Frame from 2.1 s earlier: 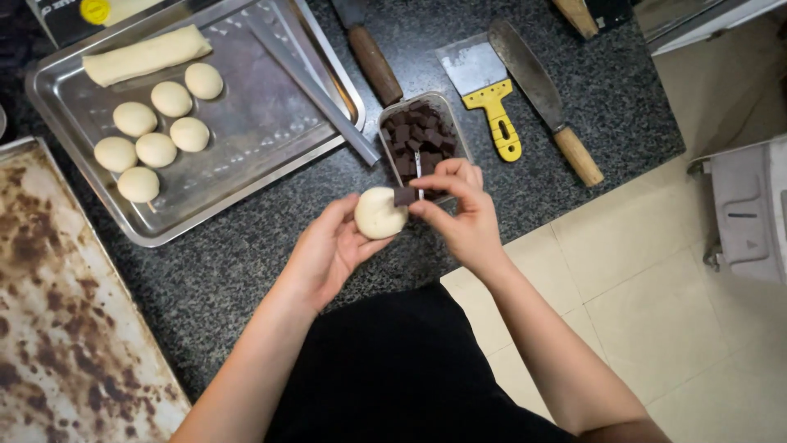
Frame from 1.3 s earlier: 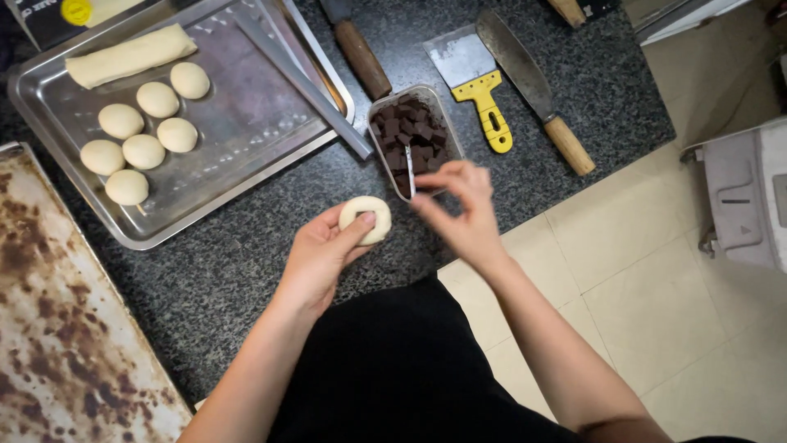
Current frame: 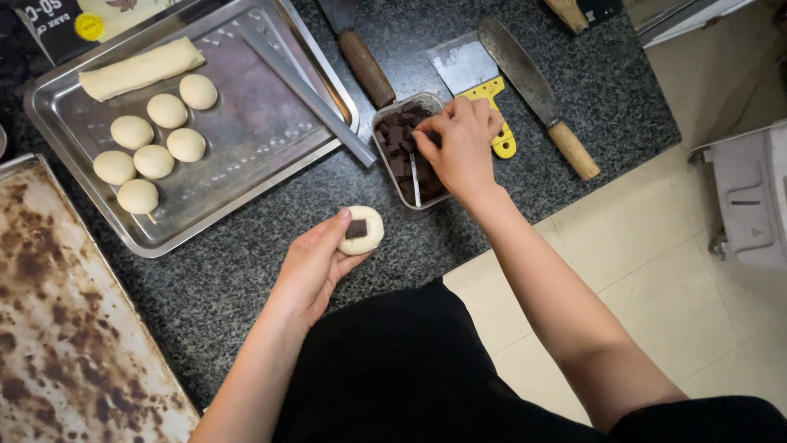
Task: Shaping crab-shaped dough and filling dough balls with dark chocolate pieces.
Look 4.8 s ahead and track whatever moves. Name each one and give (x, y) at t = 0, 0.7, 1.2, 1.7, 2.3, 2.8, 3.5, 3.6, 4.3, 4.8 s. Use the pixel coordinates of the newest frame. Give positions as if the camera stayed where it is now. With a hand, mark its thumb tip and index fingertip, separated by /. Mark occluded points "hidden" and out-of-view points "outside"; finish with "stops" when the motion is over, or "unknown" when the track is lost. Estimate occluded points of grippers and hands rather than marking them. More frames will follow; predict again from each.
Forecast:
white dough ball: (360, 230) (373, 230) (381, 239) (375, 241) (348, 247) (327, 265) (327, 259) (326, 260) (321, 251) (325, 262)
dark chocolate piece: (357, 229) (375, 227) (386, 238) (383, 239) hidden hidden hidden hidden hidden hidden
dark chocolate piece: (414, 135) (395, 208) (386, 236) (389, 238) (355, 244) (334, 260) hidden hidden hidden hidden
left hand: (344, 214)/(365, 217) (339, 208)/(373, 214) (353, 214)/(390, 220) (354, 219)/(389, 220) (349, 249)/(364, 224) (334, 261)/(342, 226) (342, 254)/(348, 216) (340, 253)/(347, 217) (296, 237)/(339, 207) (300, 223)/(360, 221)
right hand: (415, 139)/(422, 133) (400, 214)/(397, 199) (400, 257)/(390, 236) (394, 255)/(388, 227) (392, 278)/(376, 210) (354, 281)/(343, 258) (345, 271)/(343, 257) (343, 278)/(333, 244) (344, 249)/(339, 233) (342, 254)/(343, 247)

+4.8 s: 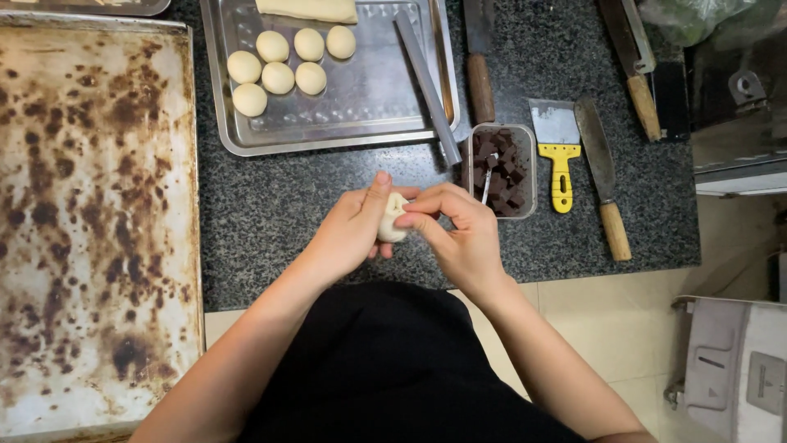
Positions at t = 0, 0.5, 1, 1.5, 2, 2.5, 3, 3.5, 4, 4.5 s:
white dough ball: (392, 217) (390, 221) (381, 222) (389, 216) (382, 225) (293, 167) (280, 148) stops
white dough ball: (250, 100) (250, 100) (250, 100) (250, 100) (250, 100) (250, 100) (250, 100) (260, 39) (359, 144) (369, 164)
left hand: (383, 172)/(417, 200) (377, 169)/(411, 219) (364, 158)/(411, 219) (368, 166)/(400, 239) (387, 183)/(401, 230) (326, 170)/(303, 159) (285, 108)/(260, 80) (270, 74)/(263, 40) (386, 175)/(369, 147) (397, 175)/(378, 120)
right hand: (404, 219)/(406, 213) (403, 221)/(407, 216) (402, 220)/(409, 218) (409, 208)/(413, 208) (379, 245)/(404, 217) (362, 218)/(378, 189) (381, 164)/(394, 145) (378, 162)/(391, 147) (429, 204)/(432, 198) (523, 208)/(531, 205)

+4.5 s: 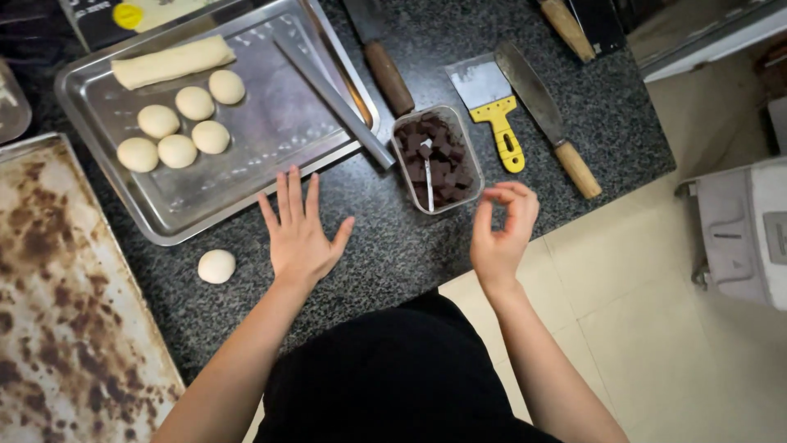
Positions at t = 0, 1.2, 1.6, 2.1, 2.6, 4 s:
white dough ball: (299, 240) (320, 233) (325, 238) (346, 236) (361, 240) (370, 229)
dark chocolate piece: hidden hidden hidden hidden (399, 143) (378, 226)
left hand: (352, 218)/(312, 174) (306, 256)/(304, 238) (316, 240)/(295, 211) (340, 233)/(338, 227) (352, 235)/(356, 228) (362, 216)/(384, 208)
right hand: (484, 201)/(488, 196) (449, 182)/(449, 174) (454, 173)/(455, 162) (440, 162)/(443, 150) (404, 158)/(399, 131) (380, 253)/(388, 233)

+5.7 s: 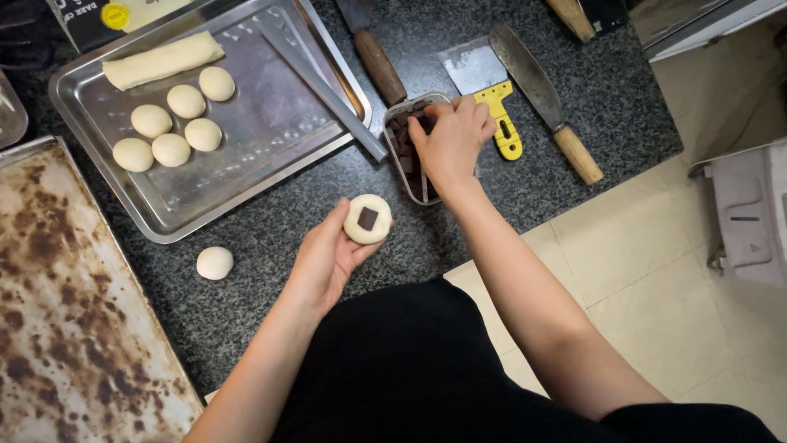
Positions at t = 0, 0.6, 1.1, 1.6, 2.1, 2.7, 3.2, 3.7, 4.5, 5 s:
white dough ball: (368, 219) (366, 214) (343, 223) (320, 258) (322, 261) (320, 261) (317, 243) (318, 255) (307, 261) (303, 248)
dark chocolate piece: (419, 117) (379, 211) (358, 214) (348, 238) (349, 239) (350, 241) (350, 217) hidden hidden hidden
left hand: (342, 200)/(373, 205) (346, 203)/(369, 191) (352, 212)/(365, 197) (342, 234)/(356, 208) (354, 238)/(356, 204) (343, 252)/(331, 198) (318, 222)/(341, 201) (319, 214)/(358, 198) (300, 198)/(353, 188) (292, 202)/(359, 197)
right hand: (411, 122)/(429, 113) (382, 227)/(387, 202) (378, 233)/(382, 189) (368, 251)/(363, 238) (361, 250)/(359, 238) (359, 245)/(368, 232) (363, 221)/(372, 218) (353, 229)/(359, 225) (347, 247)/(351, 229) (344, 240)/(362, 213)

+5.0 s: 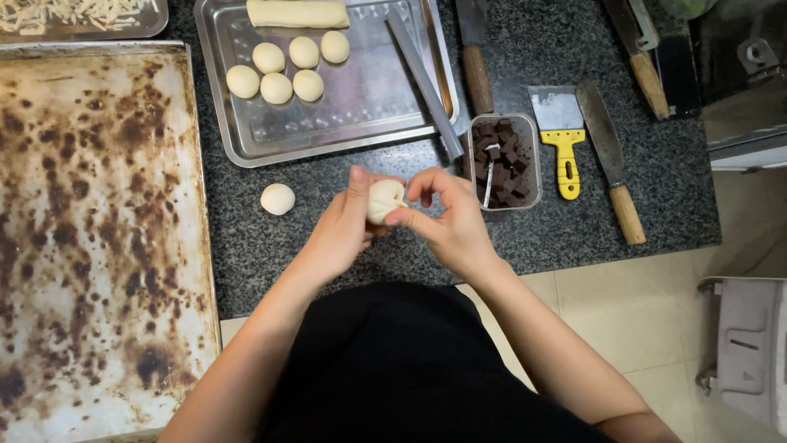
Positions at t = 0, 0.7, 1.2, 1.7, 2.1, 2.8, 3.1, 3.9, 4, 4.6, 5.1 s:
white dough ball: (385, 201) (377, 210) (366, 228) (365, 219) (327, 191) (351, 194) stops
white dough ball: (309, 85) (309, 85) (309, 85) (309, 85) (309, 85) (344, 83) (437, 197) (479, 196) (487, 200) (465, 221) (502, 216)
left hand: (351, 167)/(400, 187) (354, 166)/(390, 206) (363, 163)/(383, 232) (393, 222)/(379, 230) (365, 197)/(341, 171) (322, 104)/(324, 77) (388, 202)/(385, 176) (436, 203)/(430, 153) (436, 205)/(431, 156) (389, 219)/(387, 186) (402, 237)/(403, 218)
right hand: (387, 217)/(408, 199) (383, 222)/(397, 212) (373, 249)/(388, 229) (373, 248)/(397, 212) (401, 208)/(413, 195) (403, 200)/(414, 194) (401, 204)/(412, 198) (488, 236)/(498, 242) (500, 236)/(509, 241) (520, 213)/(528, 205) (507, 199)/(513, 188)

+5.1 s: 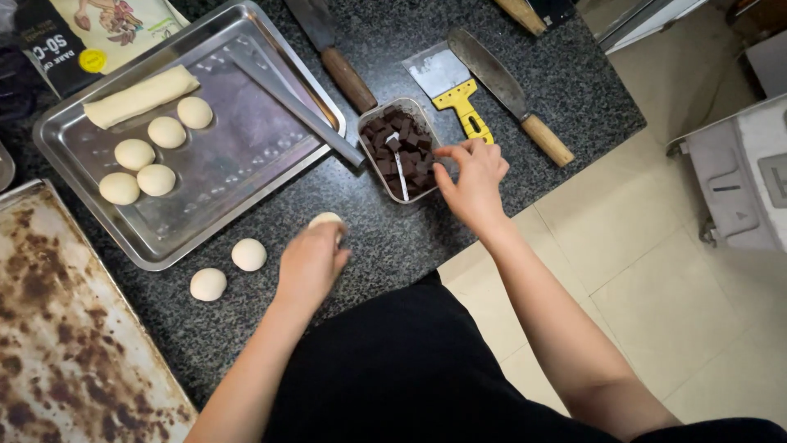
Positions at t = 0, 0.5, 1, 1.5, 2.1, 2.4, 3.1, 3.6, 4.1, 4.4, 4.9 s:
white dough ball: (326, 228) (335, 243) (341, 237) (360, 217) (364, 229) (362, 232) (361, 233) (361, 232) (363, 222) (368, 223) (362, 217)
dark chocolate piece: hidden hidden hidden hidden hidden hidden hidden (415, 143) (384, 215) (375, 224) (371, 222)
left hand: (347, 253)/(342, 234) (344, 251)/(333, 236) (344, 237)/(349, 222) (336, 206)/(361, 201) (349, 224)/(361, 214) (347, 225)/(360, 216) (349, 227)/(361, 218) (347, 226)/(361, 219) (343, 215)/(367, 210) (351, 214)/(374, 209) (361, 219)/(369, 201)
right hand: (436, 169)/(438, 155) (416, 148)/(420, 134) (408, 155)/(417, 141) (398, 204)/(404, 179) (429, 171)/(435, 155) (423, 158)/(432, 144) (418, 155)/(424, 138) (416, 155)/(422, 140) (388, 228)/(383, 205) (378, 240)/(371, 214) (376, 235)/(376, 212)

